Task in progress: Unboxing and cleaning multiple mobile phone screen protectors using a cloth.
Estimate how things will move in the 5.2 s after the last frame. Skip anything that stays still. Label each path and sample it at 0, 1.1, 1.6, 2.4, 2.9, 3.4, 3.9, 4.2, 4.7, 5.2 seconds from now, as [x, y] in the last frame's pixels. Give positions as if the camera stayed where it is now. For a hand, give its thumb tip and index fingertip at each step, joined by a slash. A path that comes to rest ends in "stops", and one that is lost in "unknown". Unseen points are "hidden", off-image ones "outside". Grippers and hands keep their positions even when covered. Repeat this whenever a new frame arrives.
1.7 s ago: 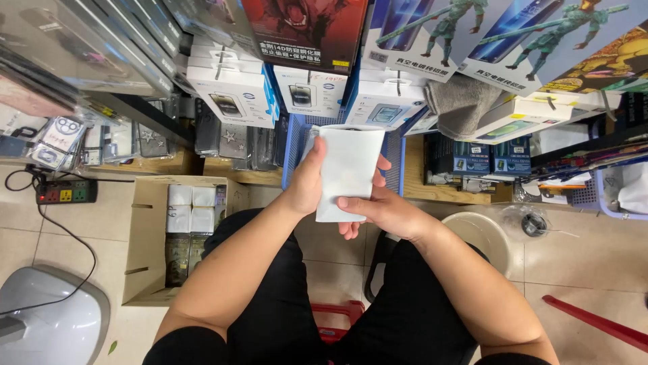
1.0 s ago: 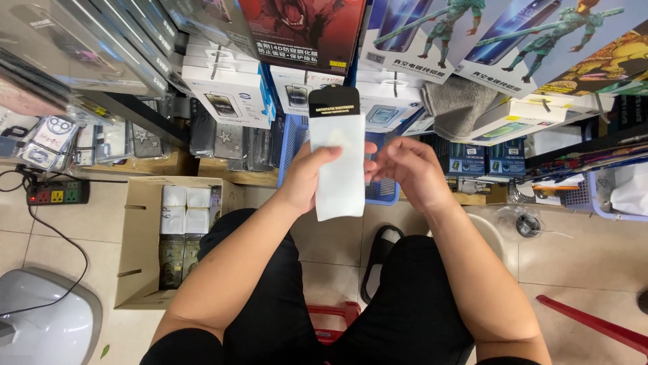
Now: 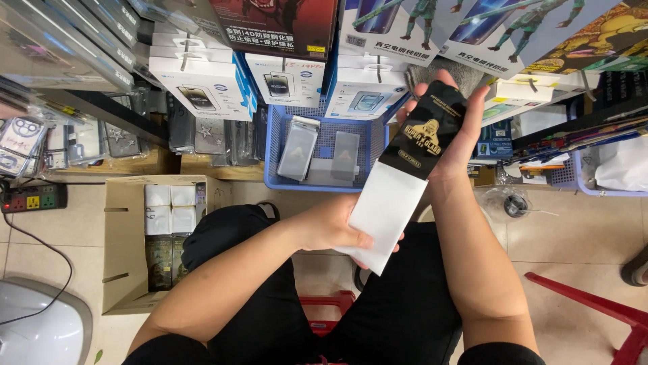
white paper sleeve: [385, 215] [356, 225] [344, 233] [331, 121] [323, 99] [331, 112] [359, 144] [336, 118] [328, 124] [351, 149]
black screen protector with gold gorilla logo: [424, 132] [383, 162] [357, 181] [335, 176] [315, 157] [324, 168] [349, 197] [333, 176] [332, 179] [351, 200]
left hand: [375, 247]/[395, 221] [350, 164]/[391, 178] [339, 154]/[377, 163] [311, 139]/[351, 143] [283, 120]/[331, 119] [294, 127]/[350, 135] [333, 165]/[370, 169] [312, 137]/[355, 151] [299, 135]/[360, 140] [338, 168]/[374, 182]
right hand: [486, 93]/[440, 75] [436, 110]/[385, 99] [386, 138]/[354, 123] [361, 165]/[351, 115] [323, 228]/[303, 177] [326, 250]/[301, 210] [376, 196]/[355, 144] [350, 232]/[330, 174] [333, 231]/[308, 183] [360, 207]/[356, 136]

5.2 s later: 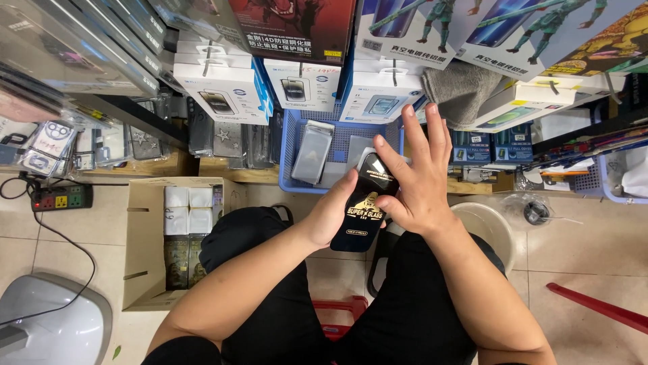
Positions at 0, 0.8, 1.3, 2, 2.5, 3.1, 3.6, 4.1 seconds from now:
white paper sleeve: [366, 153] [353, 129] [307, 99] [292, 158] [280, 147] [290, 156] [322, 160] [360, 190]
black screen protector with gold gorilla logo: [364, 204] [353, 183] [318, 153] [310, 148] [299, 145] [312, 149] [345, 173] [378, 189]
left hand: [352, 172]/[388, 186] [333, 151]/[371, 155] [285, 124]/[333, 120] [278, 127]/[323, 116] [253, 121]/[303, 108] [277, 124]/[314, 116] [342, 160]/[340, 117] [382, 225]/[390, 161]
right hand: [374, 210]/[371, 140] [371, 189]/[382, 126] [364, 216]/[345, 160] [329, 257]/[313, 209] [351, 232]/[341, 180] [343, 250]/[331, 200] [354, 258]/[329, 212] [401, 220]/[381, 160]

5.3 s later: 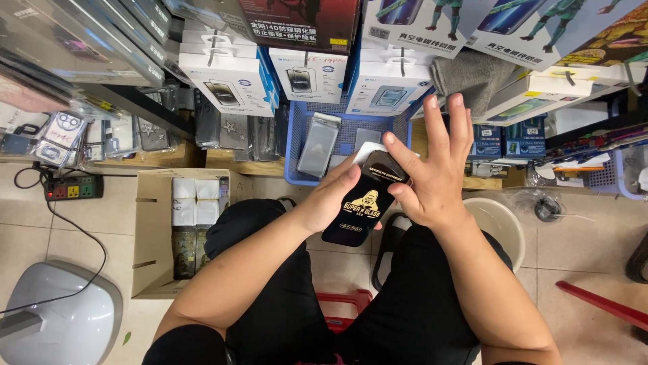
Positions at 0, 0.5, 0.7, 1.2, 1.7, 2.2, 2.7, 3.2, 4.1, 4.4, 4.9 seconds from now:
white paper sleeve: [366, 152] [347, 141] [361, 152] [344, 153] [341, 149] [345, 149] [344, 150] [344, 153] [364, 159] [363, 157] [359, 166]
black screen protector with gold gorilla logo: [363, 201] [357, 181] [381, 156] [421, 173] [424, 173] [424, 168] [421, 168] [421, 168] [426, 166] [450, 138] [395, 146]
left hand: [350, 156]/[384, 145] [349, 157]/[374, 140] [366, 167]/[373, 129] [336, 146]/[351, 116] [329, 135]/[351, 123] [333, 137]/[356, 128] [335, 136]/[353, 125] [337, 135]/[349, 123] [359, 153]/[351, 162] [361, 158]/[357, 164] [365, 161]/[369, 161]
right hand: [390, 195]/[381, 136] [406, 144]/[415, 170] [396, 161]/[400, 122] [473, 135]/[423, 102] [483, 141]/[423, 110] [480, 131]/[418, 108] [476, 133]/[418, 108] [474, 130]/[416, 107] [489, 139]/[446, 100] [522, 131]/[496, 99] [444, 137]/[439, 107]

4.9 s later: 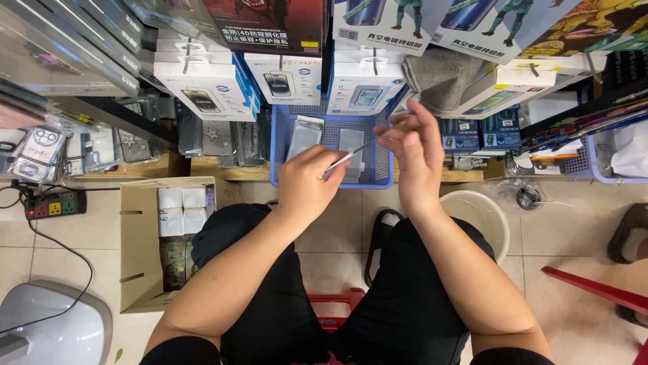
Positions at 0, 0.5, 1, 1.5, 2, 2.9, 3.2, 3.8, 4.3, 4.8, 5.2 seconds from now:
white paper sleeve: [338, 164] [338, 179] [331, 171] [314, 170] [340, 195] [317, 165] [337, 147] [317, 155] [301, 152] stops
left hand: [344, 160]/[347, 159] [350, 153]/[343, 163] [331, 136]/[324, 144] [277, 118]/[296, 129] [344, 155]/[337, 167] [286, 116]/[293, 133] [320, 137]/[320, 135] [306, 142]/[290, 119] [349, 212]/[333, 206] [349, 219]/[335, 208] [343, 195]/[324, 187]
right hand: [416, 132]/[411, 103] [355, 161]/[355, 138] [326, 190]/[331, 172] [313, 212]/[317, 226] [356, 162]/[352, 177] [319, 187]/[319, 193] [337, 170]/[335, 175] [332, 168]/[331, 169] [308, 170]/[310, 167] [338, 160]/[366, 150] [337, 150]/[347, 146]

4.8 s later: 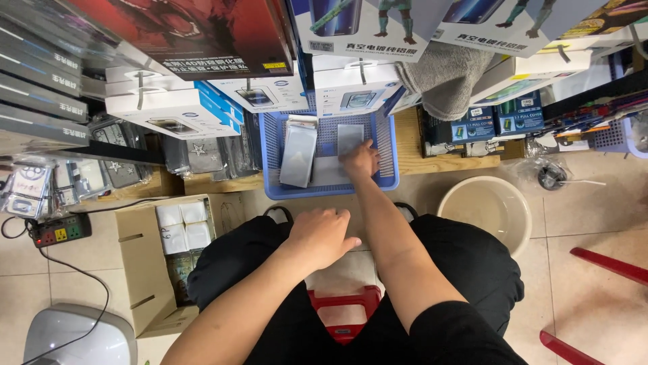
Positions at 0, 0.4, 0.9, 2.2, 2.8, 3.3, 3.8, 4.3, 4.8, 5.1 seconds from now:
white paper sleeve: [350, 143] [342, 156] outside outside outside outside outside outside outside outside
black screen protector with gold gorilla logo: hidden hidden hidden [371, 248] [447, 193] [357, 267] [343, 281] [333, 275] [310, 263] [289, 256]
left hand: [356, 243]/[340, 228] [347, 220]/[325, 209] [320, 210]/[335, 189] [363, 289]/[397, 297] [374, 302]/[412, 294] [336, 238]/[383, 238] [314, 231]/[374, 240] [303, 231]/[359, 230] [269, 225]/[324, 216] [232, 218]/[306, 210]
right hand: [341, 159]/[370, 144] [339, 150]/[349, 143] [340, 231]/[335, 227] [401, 265]/[348, 196] [541, 144]/[481, 129] [395, 203]/[355, 208] [384, 244]/[345, 207] [355, 287]/[338, 226] [322, 326]/[299, 269] outside/[278, 322]

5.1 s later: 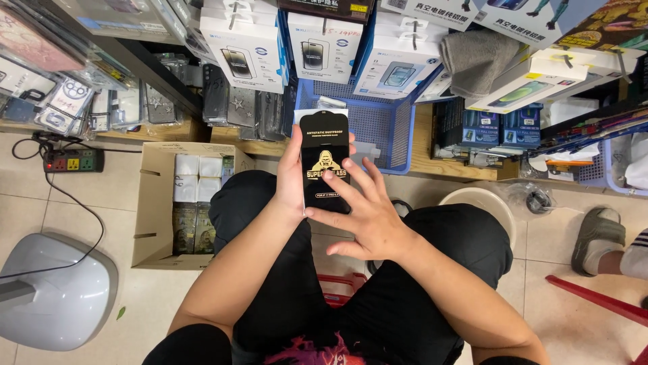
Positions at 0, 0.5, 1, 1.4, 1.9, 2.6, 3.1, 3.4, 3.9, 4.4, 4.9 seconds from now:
white paper sleeve: [307, 113] [311, 118] [354, 144] [331, 125] [342, 140] [306, 124] [348, 152] [352, 157] [330, 145] [295, 119] [289, 171]
black screen protector with gold gorilla logo: [326, 164] [332, 168] [356, 198] [341, 177] [350, 189] [331, 162] [355, 198] [360, 200] [354, 184] [324, 155] [299, 140]
left hand: [291, 119]/[349, 129] [301, 125]/[359, 136] [342, 156]/[382, 164] [317, 134]/[366, 142] [329, 136]/[380, 147] [302, 121]/[357, 132] [330, 161]/[354, 165] [349, 157]/[375, 158] [337, 149]/[369, 150] [295, 123]/[337, 122] [259, 115]/[300, 98]
right hand: [326, 256]/[307, 215] [332, 259]/[309, 223] [379, 196]/[362, 151] [348, 237]/[332, 186] [355, 213]/[337, 170] [328, 252]/[306, 208] [361, 210]/[347, 158] [365, 202]/[359, 146] [374, 183]/[381, 128] [362, 209]/[348, 159] [356, 239]/[334, 187]

